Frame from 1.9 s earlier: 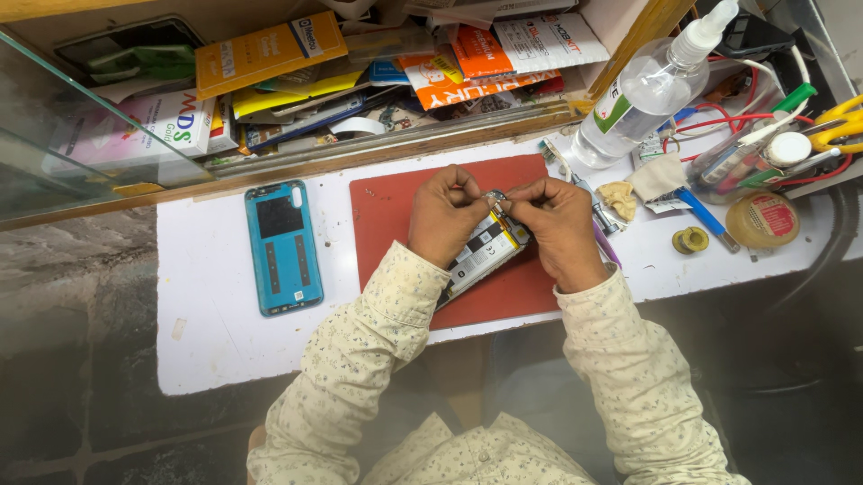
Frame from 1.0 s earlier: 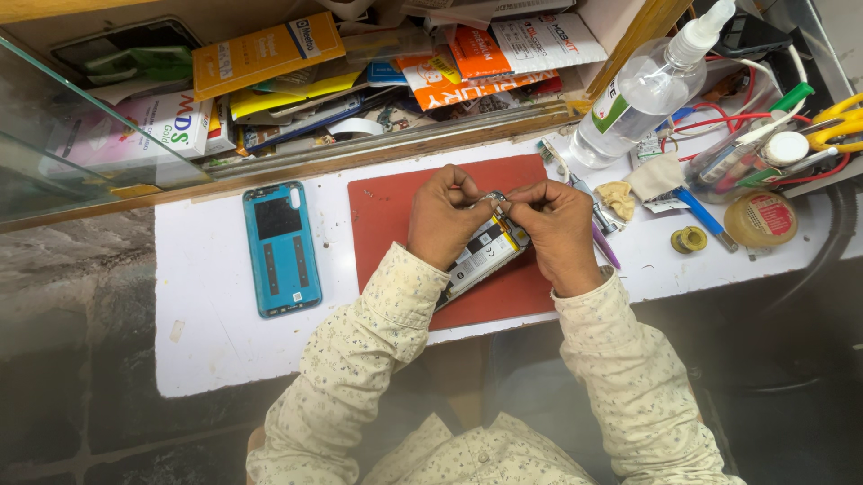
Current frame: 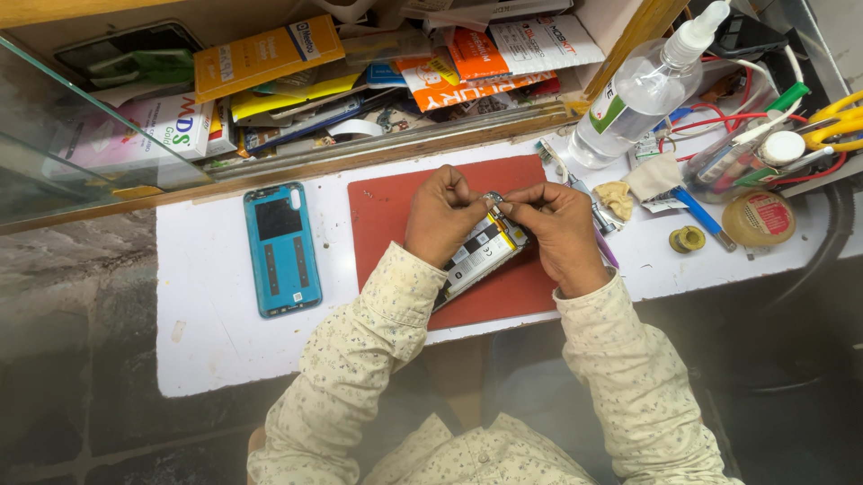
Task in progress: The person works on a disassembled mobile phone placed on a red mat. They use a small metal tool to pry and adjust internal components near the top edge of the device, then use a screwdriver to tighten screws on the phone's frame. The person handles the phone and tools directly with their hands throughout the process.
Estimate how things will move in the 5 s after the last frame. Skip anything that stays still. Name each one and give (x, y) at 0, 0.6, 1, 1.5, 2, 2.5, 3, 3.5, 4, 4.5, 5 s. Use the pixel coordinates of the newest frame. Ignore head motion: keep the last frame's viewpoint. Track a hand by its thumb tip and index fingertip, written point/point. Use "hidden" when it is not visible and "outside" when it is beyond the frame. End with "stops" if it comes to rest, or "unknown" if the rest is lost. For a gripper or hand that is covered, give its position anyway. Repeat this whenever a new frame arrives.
left hand: (489, 198)/(465, 197) (487, 200)/(466, 197) (489, 201)/(473, 197) (490, 202)/(479, 196) (491, 202)/(476, 196) (490, 203)/(465, 199) (487, 201)/(463, 198) (487, 201)/(465, 200) (487, 201)/(465, 199) (486, 203)/(475, 194) (493, 219)/(485, 214)

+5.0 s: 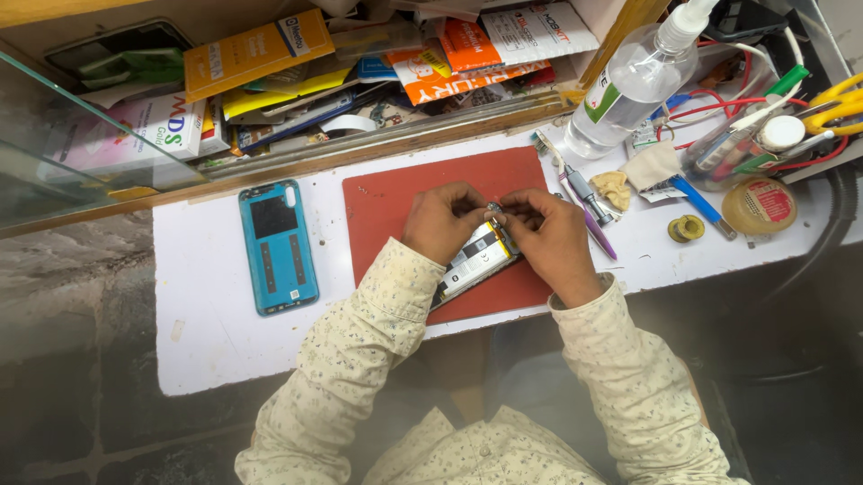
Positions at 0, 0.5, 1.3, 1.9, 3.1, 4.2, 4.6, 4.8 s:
left hand: (491, 212)/(482, 207) (481, 208)/(477, 205) (431, 322)/(415, 215) (488, 205)/(482, 198) (493, 213)/(482, 216) (482, 212)/(472, 214) (490, 213)/(477, 218) (491, 214)/(478, 221)

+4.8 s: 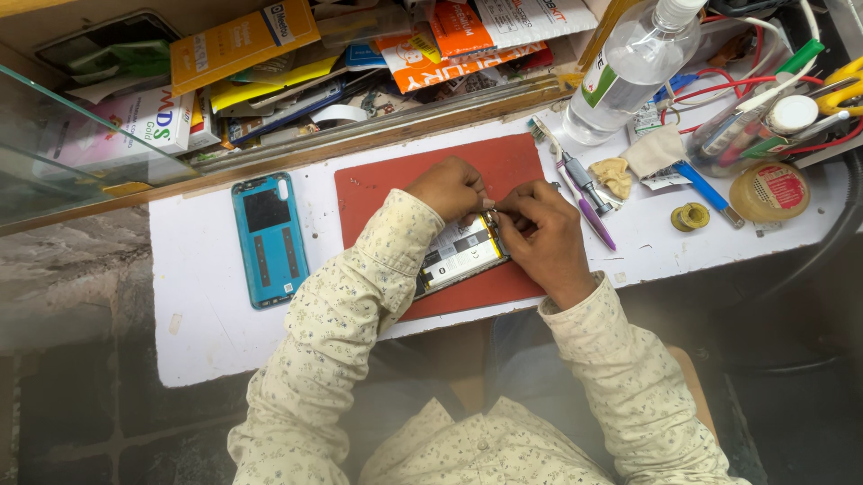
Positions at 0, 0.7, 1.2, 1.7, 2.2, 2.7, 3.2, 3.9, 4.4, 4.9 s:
left hand: (490, 203)/(477, 210) (486, 207)/(469, 211) (485, 207)/(470, 211) (486, 206)/(466, 210) (490, 199)/(477, 203) (490, 200)/(474, 209) (460, 180)/(445, 188) (485, 198)/(481, 209) (480, 203)/(474, 206) (482, 202)/(475, 202)
right hand: (500, 215)/(500, 208) (501, 214)/(501, 207) (508, 206)/(507, 199) (507, 213)/(509, 206) (503, 217)/(501, 206) (495, 216)/(498, 205) (501, 210)/(502, 202) (500, 210)/(500, 203) (497, 212)/(499, 206) (511, 201)/(507, 193)

